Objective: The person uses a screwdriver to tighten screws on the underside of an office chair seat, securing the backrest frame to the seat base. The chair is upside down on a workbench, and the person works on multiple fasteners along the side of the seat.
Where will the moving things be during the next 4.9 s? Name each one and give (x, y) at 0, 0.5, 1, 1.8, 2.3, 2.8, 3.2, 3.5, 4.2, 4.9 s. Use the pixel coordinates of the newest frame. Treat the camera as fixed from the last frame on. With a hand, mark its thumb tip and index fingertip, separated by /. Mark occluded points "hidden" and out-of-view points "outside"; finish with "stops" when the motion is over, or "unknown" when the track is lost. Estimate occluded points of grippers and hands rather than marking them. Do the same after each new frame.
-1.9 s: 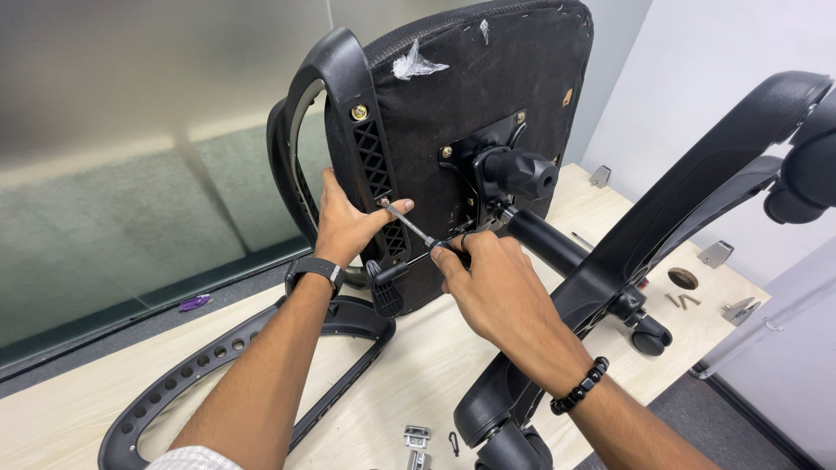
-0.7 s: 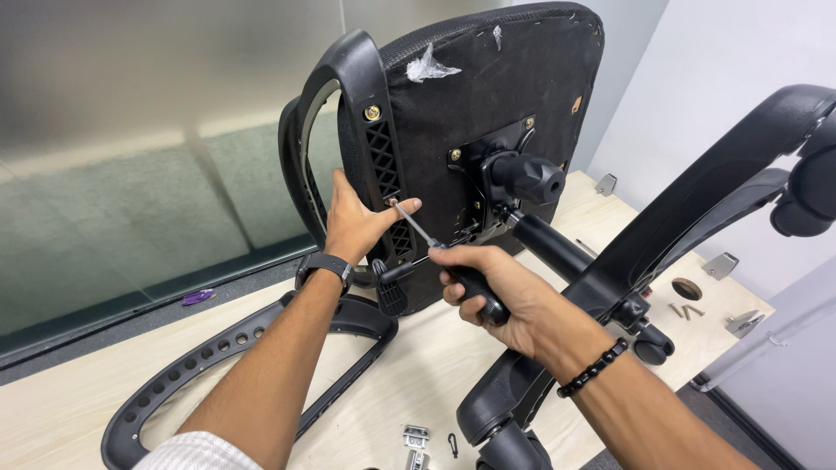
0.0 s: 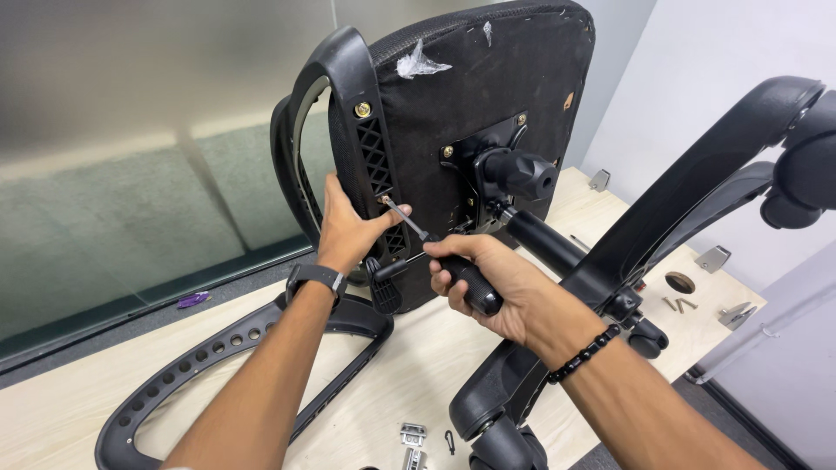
black-handled screwdriver: (444, 257) (451, 244) (445, 252) (456, 240) (454, 242) (452, 243) stops
left hand: (406, 210)/(351, 178) (391, 215)/(355, 181) (395, 199)/(421, 213) (400, 211)/(337, 154) (407, 201)/(350, 160) stops
right hand: (430, 243)/(437, 262) (447, 219)/(424, 241) (434, 237)/(428, 263) (456, 252)/(470, 237) (452, 256)/(467, 240) (451, 254)/(467, 238) (458, 237)/(441, 258) (448, 247)/(456, 252) (453, 246)/(456, 254) (444, 252)/(452, 253)

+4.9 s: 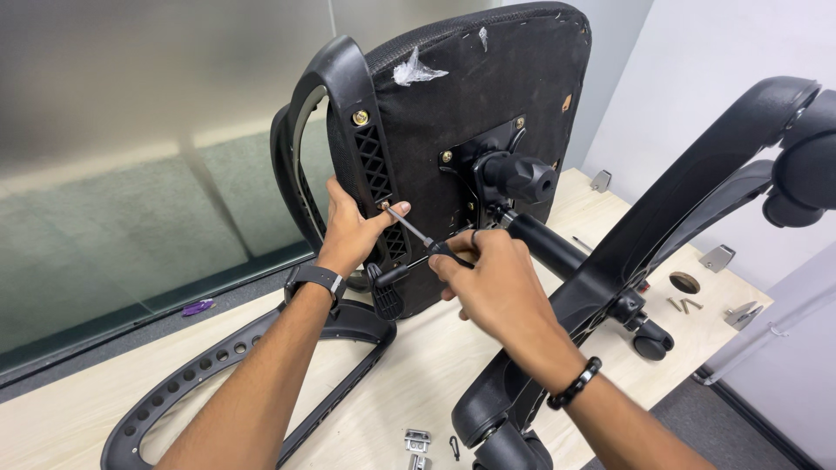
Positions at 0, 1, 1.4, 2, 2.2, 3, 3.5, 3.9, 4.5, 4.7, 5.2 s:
right hand: (438, 259)/(446, 260) (432, 258)/(445, 288) (429, 261)/(447, 281) (427, 263)/(448, 281) (427, 265)/(447, 291) (429, 263)/(450, 274) (430, 263)/(448, 280) (431, 263)/(450, 287) (434, 256)/(440, 286) (448, 244)/(426, 267) (419, 258)/(449, 259)

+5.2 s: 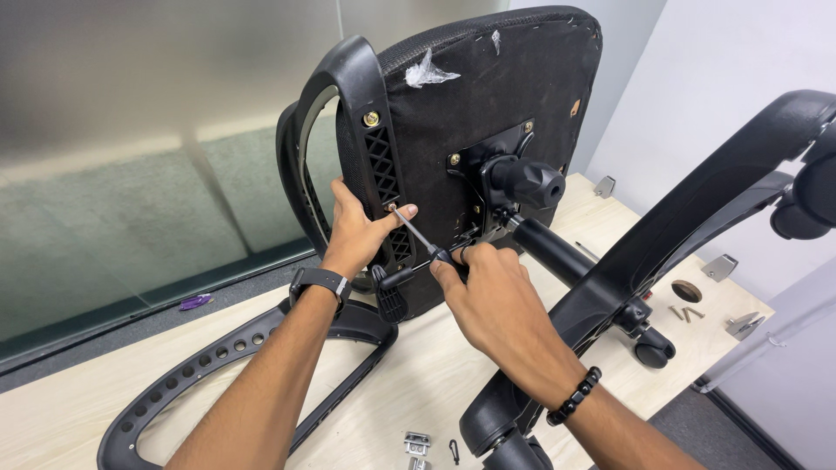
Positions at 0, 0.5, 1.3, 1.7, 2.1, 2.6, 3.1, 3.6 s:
right hand: (428, 259)/(458, 262) (454, 250)/(460, 264) (443, 260)/(445, 269) (446, 239)/(424, 260) (435, 264)/(438, 277) (453, 240)/(434, 267) (429, 272)/(434, 282) (443, 258)/(452, 286)

